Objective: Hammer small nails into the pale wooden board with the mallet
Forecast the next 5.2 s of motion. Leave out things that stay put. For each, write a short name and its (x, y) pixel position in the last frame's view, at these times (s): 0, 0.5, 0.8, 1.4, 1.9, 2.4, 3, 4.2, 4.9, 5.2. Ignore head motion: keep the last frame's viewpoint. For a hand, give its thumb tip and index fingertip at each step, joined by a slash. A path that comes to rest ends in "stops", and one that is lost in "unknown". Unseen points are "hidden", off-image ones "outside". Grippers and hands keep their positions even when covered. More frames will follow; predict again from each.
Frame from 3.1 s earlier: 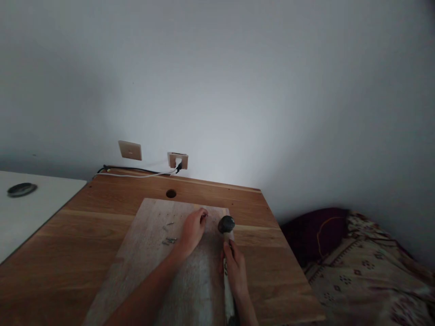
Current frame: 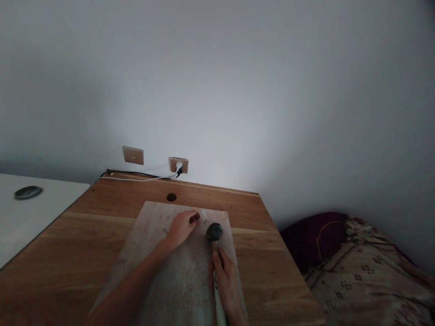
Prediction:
black-headed mallet with white handle: (215, 259) (216, 259) (213, 249) (204, 249) (207, 259) (207, 258) (206, 254) (196, 246) (200, 253) (200, 252)
left hand: (195, 222)/(200, 220) (195, 222)/(200, 221) (195, 222)/(200, 216) (160, 229)/(166, 226) (172, 228)/(177, 228) (186, 221)/(189, 225) (189, 221)/(193, 219) (180, 223)/(186, 217) (173, 225)/(177, 225) (176, 220)/(179, 223)
right hand: (215, 251)/(211, 263) (215, 251)/(211, 264) (211, 238)/(208, 251) (202, 237)/(200, 248) (205, 251)/(203, 265) (205, 249)/(202, 263) (204, 244)/(201, 257) (193, 232)/(193, 243) (196, 245)/(195, 256) (197, 244)/(194, 256)

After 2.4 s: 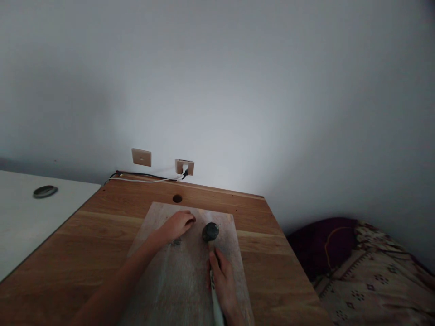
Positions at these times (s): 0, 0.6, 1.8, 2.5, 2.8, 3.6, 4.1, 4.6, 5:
black-headed mallet with white handle: (213, 259) (212, 256) (202, 247) (206, 254) (205, 253) (199, 239) (195, 241) stops
left hand: (192, 223)/(194, 226) (194, 222)/(199, 221) (186, 224)/(192, 218) (179, 226)/(183, 226) (182, 221)/(185, 224) (185, 221)/(192, 215) (184, 222)/(191, 211) (184, 222)/(190, 213) (178, 248)/(181, 243)
right hand: (211, 251)/(207, 264) (210, 245)/(207, 258) (200, 232)/(199, 244) (203, 246)/(200, 257) (203, 245)/(200, 257) (197, 228)/(196, 238) (193, 232)/(192, 243) stops

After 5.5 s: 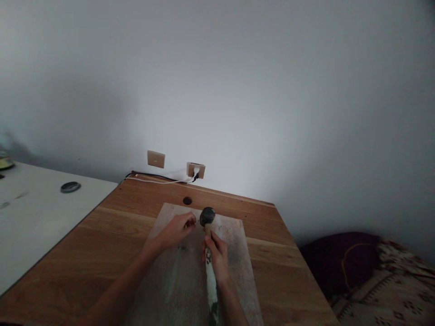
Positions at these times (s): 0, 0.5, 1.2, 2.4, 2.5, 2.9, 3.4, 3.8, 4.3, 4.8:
black-headed mallet with white handle: (208, 246) (207, 246) (203, 247) (197, 246) (197, 246) (198, 246) stops
left hand: (192, 228)/(194, 229) (188, 221)/(194, 218) (188, 222)/(193, 223) (187, 222)/(194, 215) (187, 222)/(194, 215) (183, 234)/(189, 228) (185, 238)/(189, 239) (184, 219)/(188, 220) stops
right hand: (205, 236)/(204, 244) (206, 236)/(204, 245) (200, 236)/(200, 245) (195, 237)/(193, 247) (194, 237)/(192, 247) (196, 236)/(195, 245) stops

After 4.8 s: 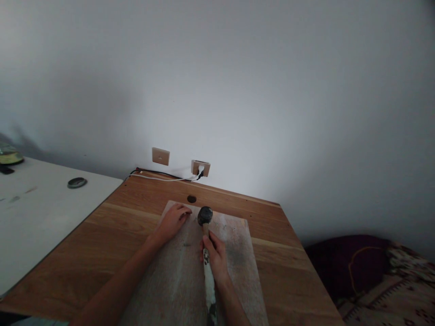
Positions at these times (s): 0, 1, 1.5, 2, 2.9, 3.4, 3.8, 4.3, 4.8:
black-headed mallet with white handle: (206, 245) (199, 237) (193, 238) (196, 241) (202, 238) (196, 239) (188, 238) (188, 238) (209, 245)
left hand: (186, 214)/(191, 215) (186, 219)/(192, 214) (184, 219)/(192, 210) (184, 218)/(190, 213) (178, 217)/(181, 220) (179, 217)/(186, 215) (178, 217)/(185, 207) stops
right hand: (204, 235)/(202, 245) (198, 226)/(196, 237) (193, 230)/(191, 240) (195, 228)/(194, 238) (201, 226)/(199, 235) (194, 227)/(192, 237) (186, 229)/(184, 239) (186, 229)/(185, 239) (207, 235)/(203, 233)

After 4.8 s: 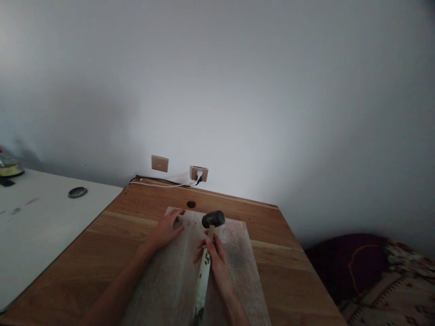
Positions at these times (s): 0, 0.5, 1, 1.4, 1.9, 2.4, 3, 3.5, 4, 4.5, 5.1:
black-headed mallet with white handle: (209, 247) (204, 274) (209, 238) stops
pale wooden board: (200, 262) (200, 262) (206, 264) (260, 268) (266, 268) (243, 251) (207, 231) (207, 229) (202, 230) stops
left hand: (179, 225)/(185, 213) (168, 244)/(173, 236) (171, 282)/(173, 268) (234, 316)/(236, 290) (234, 303)/(241, 283) (206, 268)/(209, 257) (167, 240)/(168, 234) (189, 205)/(189, 204) (190, 201)/(193, 200) (192, 203)/(193, 202) (186, 201)/(191, 202)
right hand: (207, 239)/(203, 237) (212, 283)/(209, 270) (235, 315)/(234, 294) (298, 321)/(290, 300) outside/(323, 323) (294, 308)/(294, 295) (244, 276)/(248, 262) (242, 216)/(242, 210) (227, 201)/(227, 195) (219, 205)/(220, 199) (219, 201)/(221, 198)

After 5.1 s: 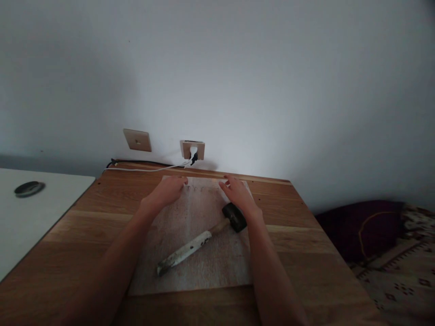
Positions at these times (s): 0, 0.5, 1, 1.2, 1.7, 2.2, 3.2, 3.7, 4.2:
left hand: (179, 187)/(186, 187) (187, 185)/(189, 183) (188, 187)/(188, 190) (193, 180)/(191, 182) (192, 173)/(189, 175) (202, 178)/(202, 179) (194, 189)/(195, 189) (197, 185)/(195, 190) (201, 172)/(196, 179)
right hand: (221, 183)/(223, 179) (222, 187)/(219, 182) (219, 187)/(219, 182) (219, 187)/(219, 182) (219, 187)/(219, 182) (218, 186)/(219, 181) (220, 187)/(217, 189) (236, 168)/(238, 171) (233, 172)/(235, 174)

